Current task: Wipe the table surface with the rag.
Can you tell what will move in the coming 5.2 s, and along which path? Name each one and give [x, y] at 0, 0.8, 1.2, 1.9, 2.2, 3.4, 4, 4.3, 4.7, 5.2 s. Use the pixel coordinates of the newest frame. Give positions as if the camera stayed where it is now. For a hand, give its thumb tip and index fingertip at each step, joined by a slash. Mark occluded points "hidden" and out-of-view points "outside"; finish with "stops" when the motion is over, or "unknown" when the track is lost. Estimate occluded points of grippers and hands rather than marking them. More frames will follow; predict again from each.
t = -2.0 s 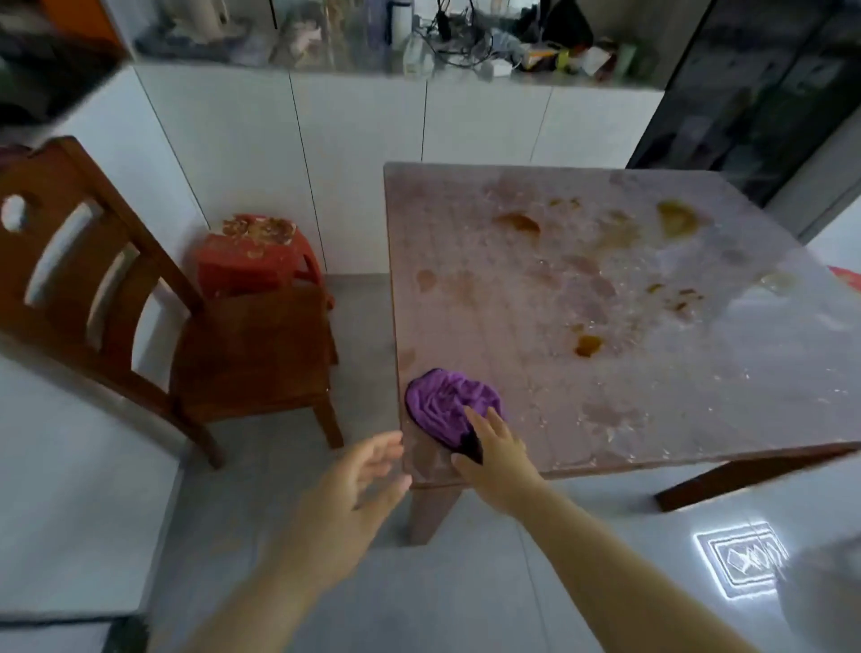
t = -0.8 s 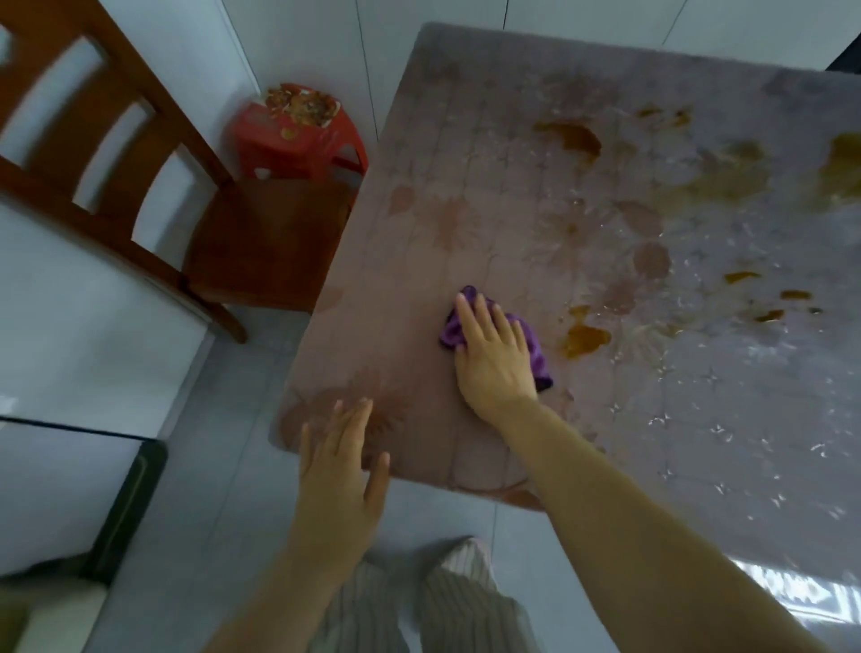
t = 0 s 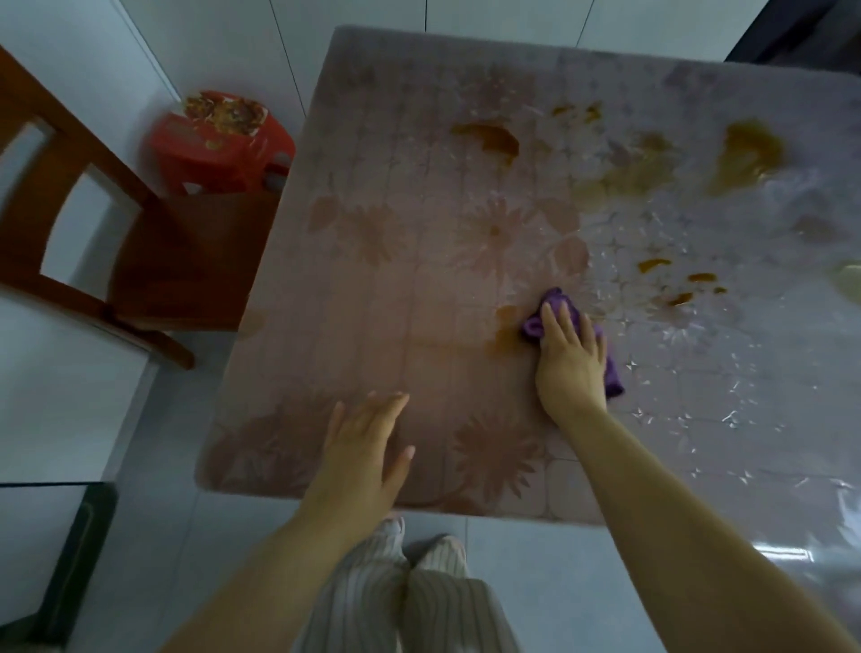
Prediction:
purple and black rag: [570, 339] [365, 388] [314, 387] [445, 364] [578, 442] [504, 398] [738, 421] [462, 303] [603, 380] [716, 337]
left hand: [413, 445]/[407, 381] [387, 399]/[394, 355] [351, 410]/[346, 362] [478, 369]/[468, 322] [606, 449]/[595, 394] [533, 387]/[503, 346] [767, 440]/[769, 388] [490, 296]/[465, 261] [631, 393]/[622, 344] [741, 353]/[730, 305]
right hand: [556, 340]/[551, 296] [527, 447]/[540, 401] [488, 480]/[502, 428] [649, 533]/[660, 483] [773, 589]/[757, 521] [813, 562]/[807, 494] [827, 505]/[831, 452] [766, 467]/[752, 412] [690, 434]/[669, 385] outside/[857, 412]

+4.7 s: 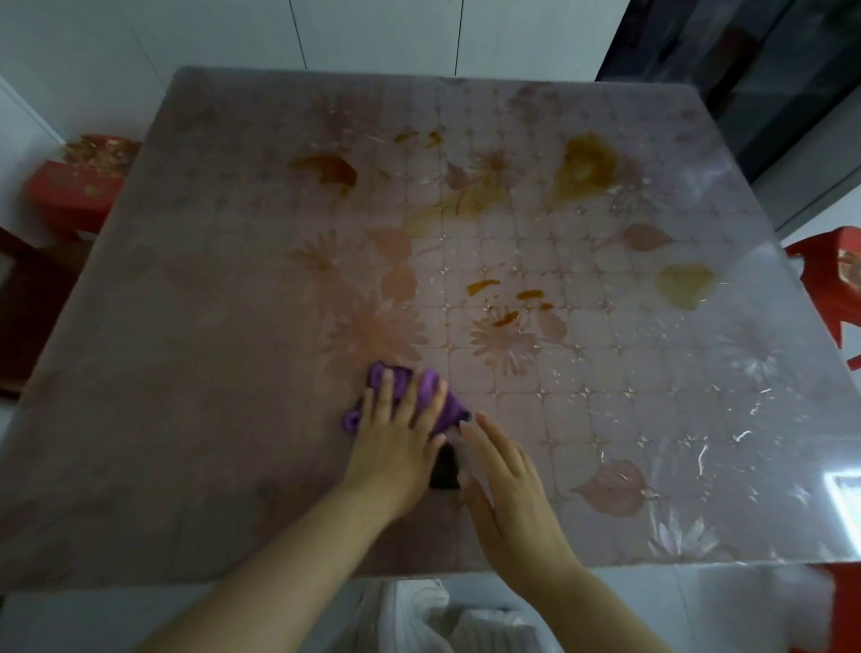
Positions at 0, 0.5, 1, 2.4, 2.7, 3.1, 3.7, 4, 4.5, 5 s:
purple and black rag: [408, 415] [525, 357] [591, 430] [801, 438] [698, 513] [854, 444] [695, 403] [741, 325] [677, 299] [789, 367]
left hand: [441, 425]/[436, 373] [561, 369]/[550, 321] [549, 478]/[533, 406] [639, 567]/[601, 497] [646, 554]/[605, 495] [855, 499]/[792, 448] [719, 391]/[672, 373] [764, 315]/[733, 284] [696, 293]/[657, 279] [853, 384]/[832, 383]
right hand: [456, 472]/[455, 418] [647, 477]/[639, 426] [548, 454]/[529, 412] [760, 447]/[737, 408] [690, 557]/[647, 518] [853, 469]/[819, 421] outside outside outside [822, 383]/[777, 382]

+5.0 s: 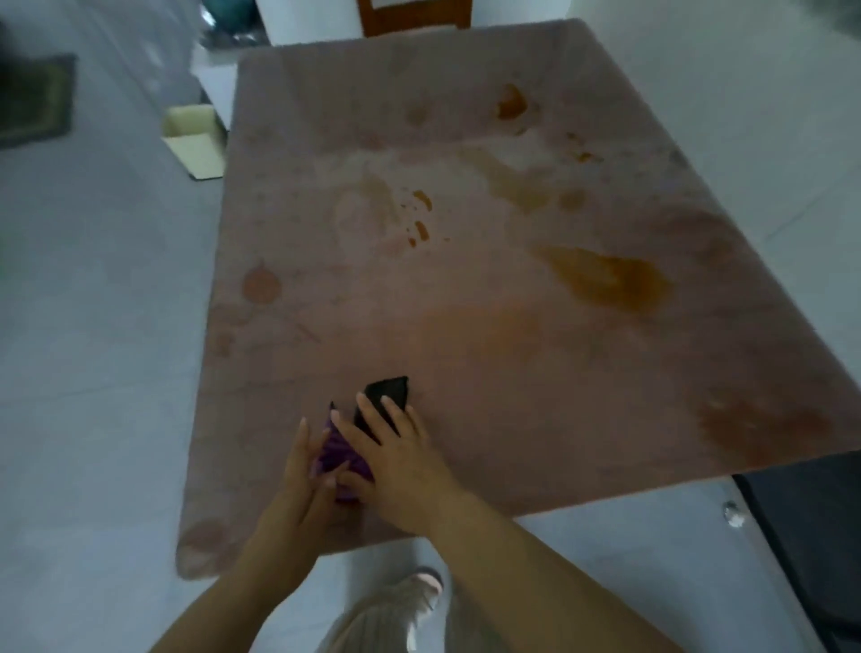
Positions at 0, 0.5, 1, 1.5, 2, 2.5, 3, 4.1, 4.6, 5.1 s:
purple and black rag: [361, 434] [579, 370] [401, 373] [551, 387] [309, 380] [585, 420] [538, 429] [640, 253] [639, 316] [522, 279]
left hand: [331, 476]/[318, 414] [367, 546]/[353, 483] [341, 551]/[321, 487] [301, 515]/[287, 449] [251, 529]/[256, 455] [334, 480]/[339, 426] [499, 497]/[489, 419] [616, 422]/[569, 378] [576, 387]/[539, 344] [543, 430]/[484, 406]
right hand: [342, 466]/[338, 406] [603, 391]/[571, 345] [368, 384]/[368, 338] [536, 409]/[520, 381] [268, 409]/[257, 378] [567, 441]/[545, 403] [522, 457]/[490, 426] [634, 270]/[628, 239] [659, 346]/[626, 321] [513, 296]/[488, 275]

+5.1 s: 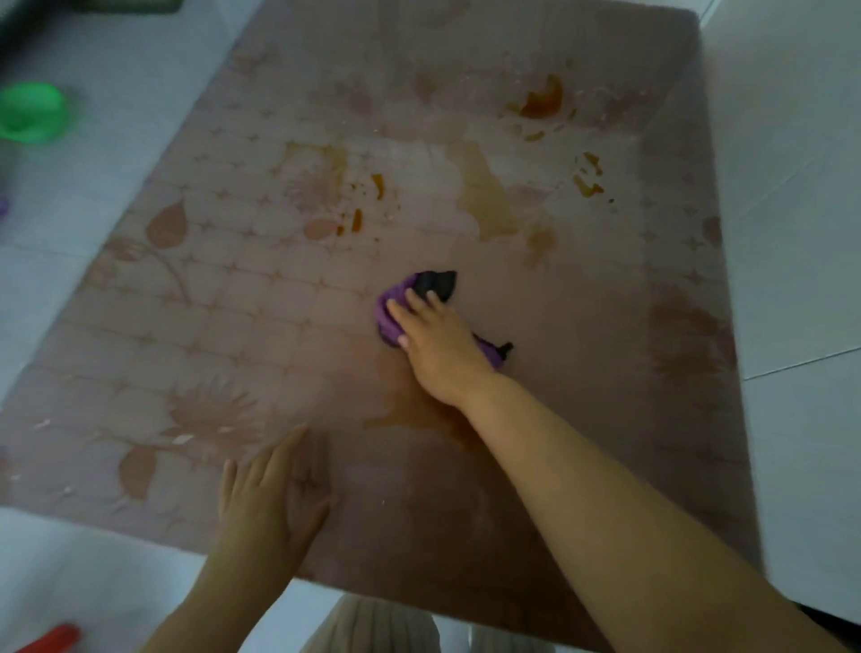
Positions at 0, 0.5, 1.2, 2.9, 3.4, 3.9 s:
purple and black rag: [428, 314] [544, 381] [497, 531] [524, 267] [589, 315] [649, 281]
left hand: [333, 500]/[308, 440] [367, 492]/[343, 422] [417, 526]/[441, 483] [609, 527]/[537, 489] [662, 456]/[598, 438] [668, 482]/[597, 467]
right hand: [405, 330]/[393, 295] [547, 417]/[517, 381] [516, 605]/[466, 558] [523, 286]/[486, 273] [600, 352]/[556, 342] [685, 295]/[638, 302]

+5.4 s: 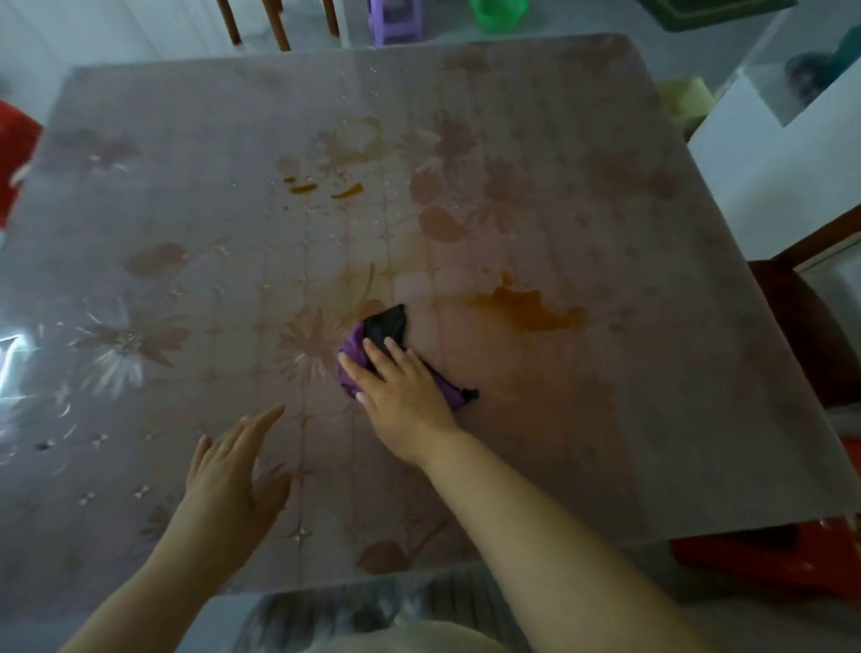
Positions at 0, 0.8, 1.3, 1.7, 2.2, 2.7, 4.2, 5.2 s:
purple and black rag: [390, 357] [504, 291] [317, 359] [425, 318] [173, 335] [301, 398] [121, 424] [334, 404]
left hand: [285, 473]/[280, 407] [226, 493]/[220, 424] [173, 503]/[166, 440] [158, 496]/[144, 435] [100, 501]/[69, 437] [244, 455]/[257, 401] [67, 488]/[56, 417] [286, 481]/[277, 410]
right hand: [361, 382]/[344, 344] [473, 289]/[487, 251] [291, 396]/[286, 383] [420, 324]/[420, 282] [134, 376]/[123, 342] [306, 419]/[304, 368] [95, 458]/[87, 410] [343, 424]/[308, 395]

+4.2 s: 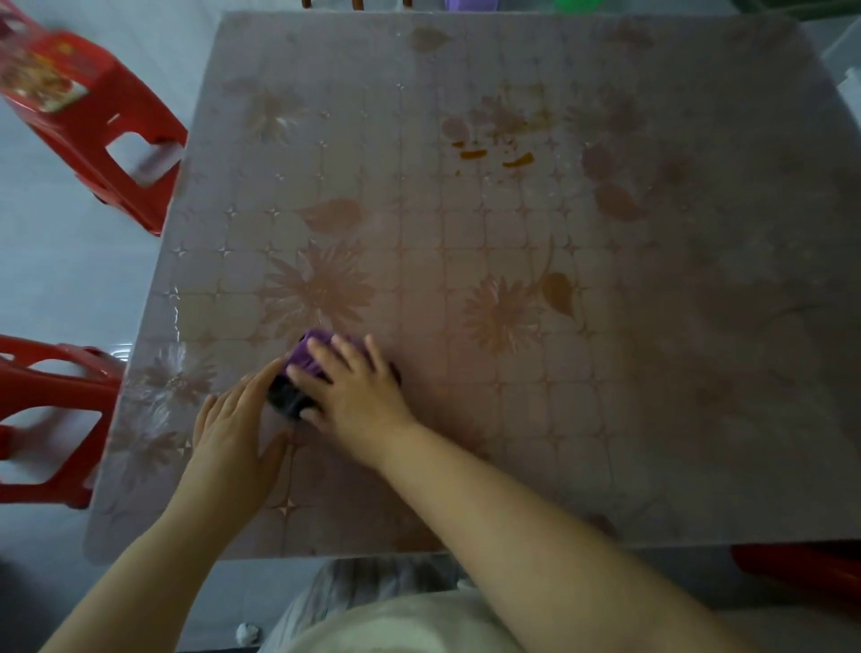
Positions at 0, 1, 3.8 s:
purple and black rag: [323, 374] [532, 373] hidden
left hand: [285, 432]/[278, 361] [499, 444]/[488, 374] unknown
right hand: [304, 405]/[290, 358] [544, 394]/[507, 362] unknown

